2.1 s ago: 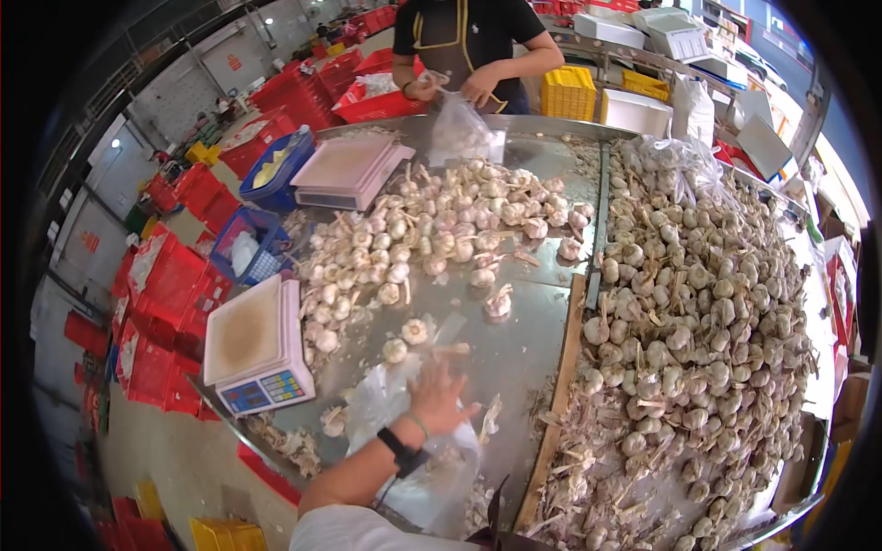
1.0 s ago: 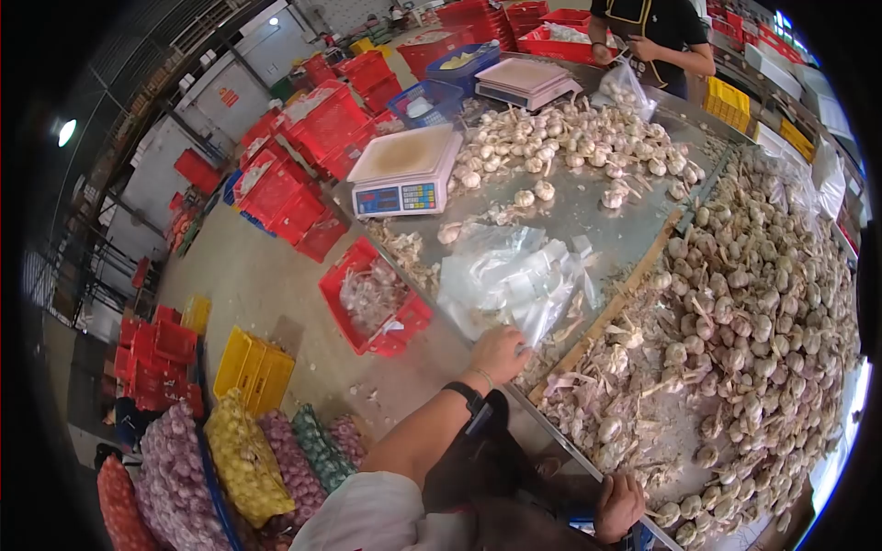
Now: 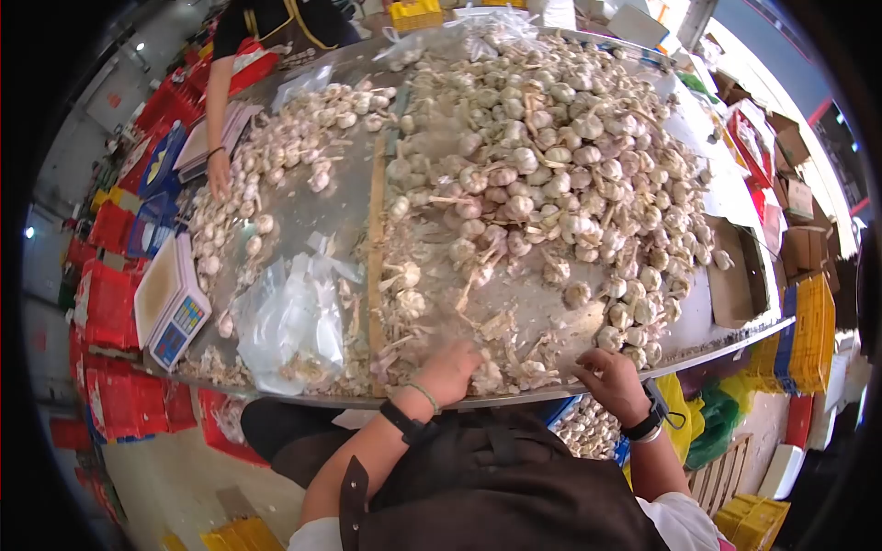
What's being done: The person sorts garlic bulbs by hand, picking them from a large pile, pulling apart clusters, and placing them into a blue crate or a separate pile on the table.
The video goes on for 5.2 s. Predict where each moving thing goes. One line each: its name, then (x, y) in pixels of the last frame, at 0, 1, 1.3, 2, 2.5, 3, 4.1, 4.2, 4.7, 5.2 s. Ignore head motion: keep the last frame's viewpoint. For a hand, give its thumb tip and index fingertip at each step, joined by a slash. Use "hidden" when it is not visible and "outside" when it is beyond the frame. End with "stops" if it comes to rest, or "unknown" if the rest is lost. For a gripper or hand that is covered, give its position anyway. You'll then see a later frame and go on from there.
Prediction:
handful of garlic bulbs: hidden (473, 377) (471, 397) (427, 383) (434, 378) (444, 370) (465, 460) (463, 446) (418, 390) (309, 193)
left hand: (464, 374)/(479, 362) (460, 343)/(494, 351) (468, 375)/(486, 377) (451, 367)/(452, 357) (481, 385)/(500, 363) (438, 363)/(472, 343) (424, 425)/(483, 434) (444, 429)/(481, 439) (417, 378)/(443, 374) (294, 173)/(316, 174)
right hand: (579, 372)/(584, 365) (522, 321)/(530, 290) (549, 283)/(553, 270) (618, 300)/(618, 284) (608, 308)/(589, 292) (539, 378)/(534, 369) (486, 463)/(475, 411) (477, 434)/(471, 395) (416, 397)/(426, 342) (463, 277)/(472, 258)

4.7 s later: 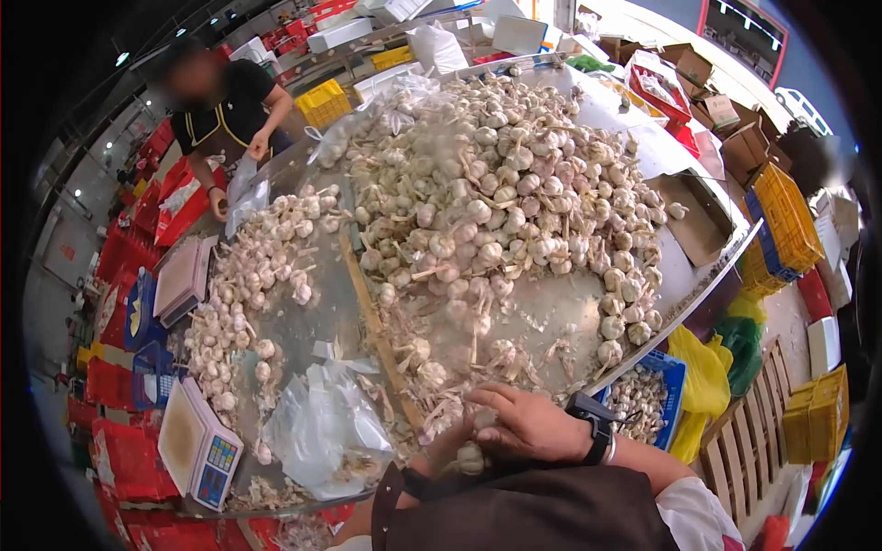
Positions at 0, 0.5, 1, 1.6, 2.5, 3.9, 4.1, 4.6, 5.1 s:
handful of garlic bulbs: (475, 438) (304, 307) hidden hidden hidden hidden hidden hidden hidden
white garlic bulb: hidden hidden hidden (578, 320) (539, 376) hidden hidden hidden hidden
heap of garlic skins and scraps: hidden (495, 416) (495, 416) (495, 416) (495, 416) (510, 418) (497, 421) (464, 421) (587, 397)
left hand: (470, 430)/(487, 419) (284, 294)/(304, 289) (424, 358)/(428, 341) (396, 350)/(424, 344) (454, 406)/(456, 386) (466, 418)/(451, 389) (470, 437)/(455, 404) (475, 389)/(497, 398) (640, 384)/(642, 379)
right hand: (481, 442)/(469, 396) (470, 332)/(470, 313) (461, 343)/(473, 314) (599, 307)/(563, 303) (536, 347)/(524, 365) (545, 342)/(549, 315) (531, 390)/(536, 363) (471, 393)/(484, 385) (633, 390)/(637, 374)

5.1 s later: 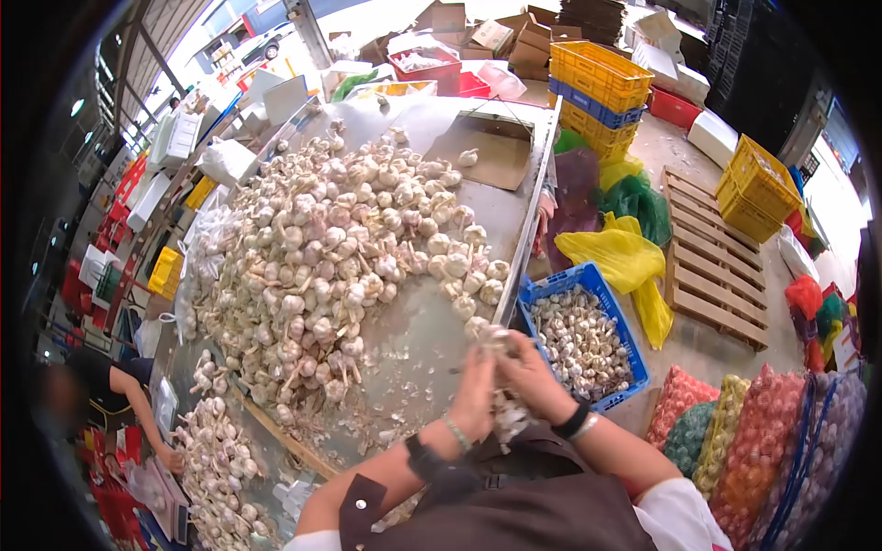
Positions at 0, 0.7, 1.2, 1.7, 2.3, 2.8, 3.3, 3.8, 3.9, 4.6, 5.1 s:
white garlic bulb: hidden hidden hidden hidden hidden hidden (315, 396) (394, 401) (412, 399) hidden hidden
pair of garlic bulbs: hidden hidden hidden hidden hidden hidden (377, 328) (463, 369) (477, 377) (581, 347) hidden
left hand: (490, 350)/(499, 340) (516, 264)/(510, 253) (398, 370)/(391, 350) (356, 323)/(353, 309) (367, 294)/(355, 268) (363, 371)/(352, 361) (323, 396)/(310, 388) (396, 407)/(394, 385) (417, 405)/(413, 383) (339, 358)/(331, 342) (329, 369)/(318, 356)
right hand: (495, 357)/(495, 337) (593, 244)/(592, 234) (438, 224)/(430, 213) (432, 261)/(430, 247) (364, 234)/(362, 211) (379, 313)/(366, 292) (379, 349)/(370, 317) (487, 333)/(455, 347) (503, 332)/(459, 359) (603, 325)/(576, 334) (442, 326)/(423, 315)

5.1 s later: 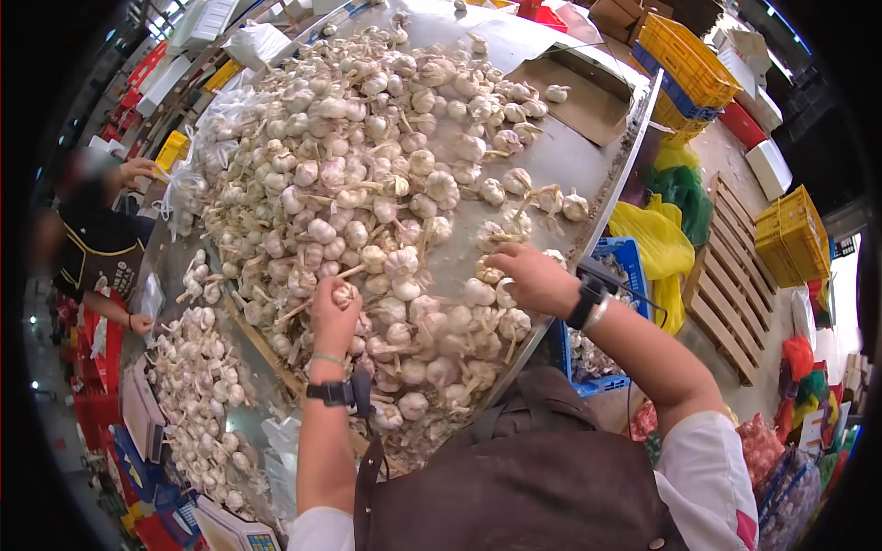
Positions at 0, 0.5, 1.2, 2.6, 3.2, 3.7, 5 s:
brownish garlic bulb: (489, 270) (494, 262) (614, 358) hidden hidden hidden hidden
handful of garlic bulbs: hidden hidden hidden (408, 258) (343, 329) hidden (221, 401)
left hand: (353, 301)/(341, 283) (474, 332)/(474, 322) (480, 327)/(472, 306) (434, 286)/(429, 270) (316, 301)/(329, 302) (415, 299)/(414, 281) (198, 412)/(204, 392)
right hand: (508, 283)/(490, 264) (494, 269)/(494, 249) (632, 338)/(611, 349) (674, 314)/(651, 308) (466, 273)/(455, 255) (468, 203)/(450, 209) (375, 280)/(347, 266)

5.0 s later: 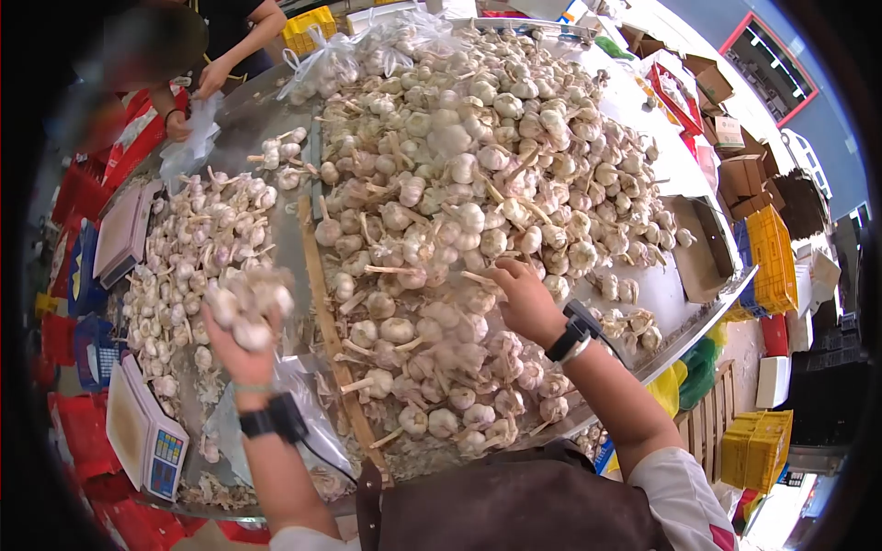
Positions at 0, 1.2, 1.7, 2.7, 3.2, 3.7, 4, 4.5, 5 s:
handful of stemmed garlic bulbs: hidden (445, 319) (404, 327) (423, 416) (410, 417) (268, 356) (288, 363) hidden hidden
stemmed garlic bulbs: hidden (504, 301) (478, 345) (488, 357) hidden hidden hidden hidden hidden
white garlic bulb: hidden hidden hidden hidden hidden hidden (315, 415) (637, 431) hidden
left hand: (215, 301)/(234, 281) (443, 331)/(449, 309) (410, 317)/(414, 299) (400, 366)/(446, 364) (367, 389)/(417, 365) (226, 360)/(268, 313) (249, 366)/(278, 327) (237, 285)/(234, 272) (404, 326)/(405, 310)
right hand: (502, 302)/(486, 272) (499, 308)/(495, 299) (478, 366)/(472, 337) (499, 380)/(479, 345) (428, 432)/(411, 376) (300, 435)/(277, 386) (326, 433)/(310, 388) (651, 440)/(635, 420) (637, 461)/(623, 451)

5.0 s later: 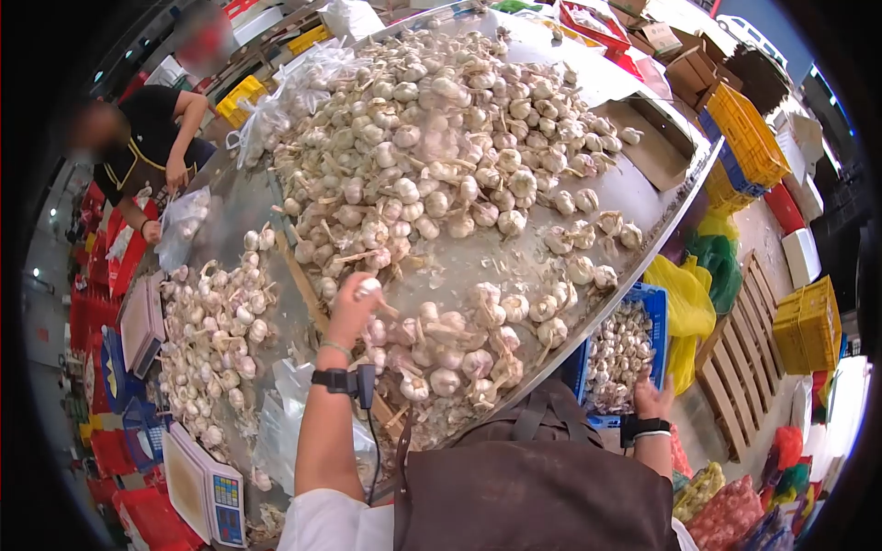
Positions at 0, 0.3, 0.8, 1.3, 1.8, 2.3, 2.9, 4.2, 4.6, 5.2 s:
handful of garlic bulbs: (368, 289) (410, 315) (420, 310) (421, 374) hidden hidden hidden hidden hidden hidden
small garlic bulb: hidden hidden hidden hidden (537, 301) (655, 330) hidden hidden hidden hidden
handful of pinkish garlic bulbs: hidden hidden hidden hidden hidden (361, 312) hidden (241, 341) hidden hidden
small white garlic bulb: hidden hidden hidden hidden hidden hidden hidden hidden (210, 323) (321, 352)
left hand: (376, 296)/(375, 284) (421, 310)/(418, 295) (421, 316)/(418, 297) (371, 352)/(444, 347) (294, 322)/(287, 308) (366, 318)/(364, 308) (427, 358)/(423, 340) (216, 339)/(225, 335) (218, 321)/(207, 321) (312, 373)/(285, 324)
right hand: (672, 366)/(654, 362) (551, 298)/(545, 282) (497, 299)/(487, 285) (431, 366)/(422, 320) (546, 316)/(539, 305) (650, 334)/(655, 309) (494, 322)/(506, 310) (413, 363)/(398, 321) (436, 360)/(433, 341) (315, 333)/(322, 332)

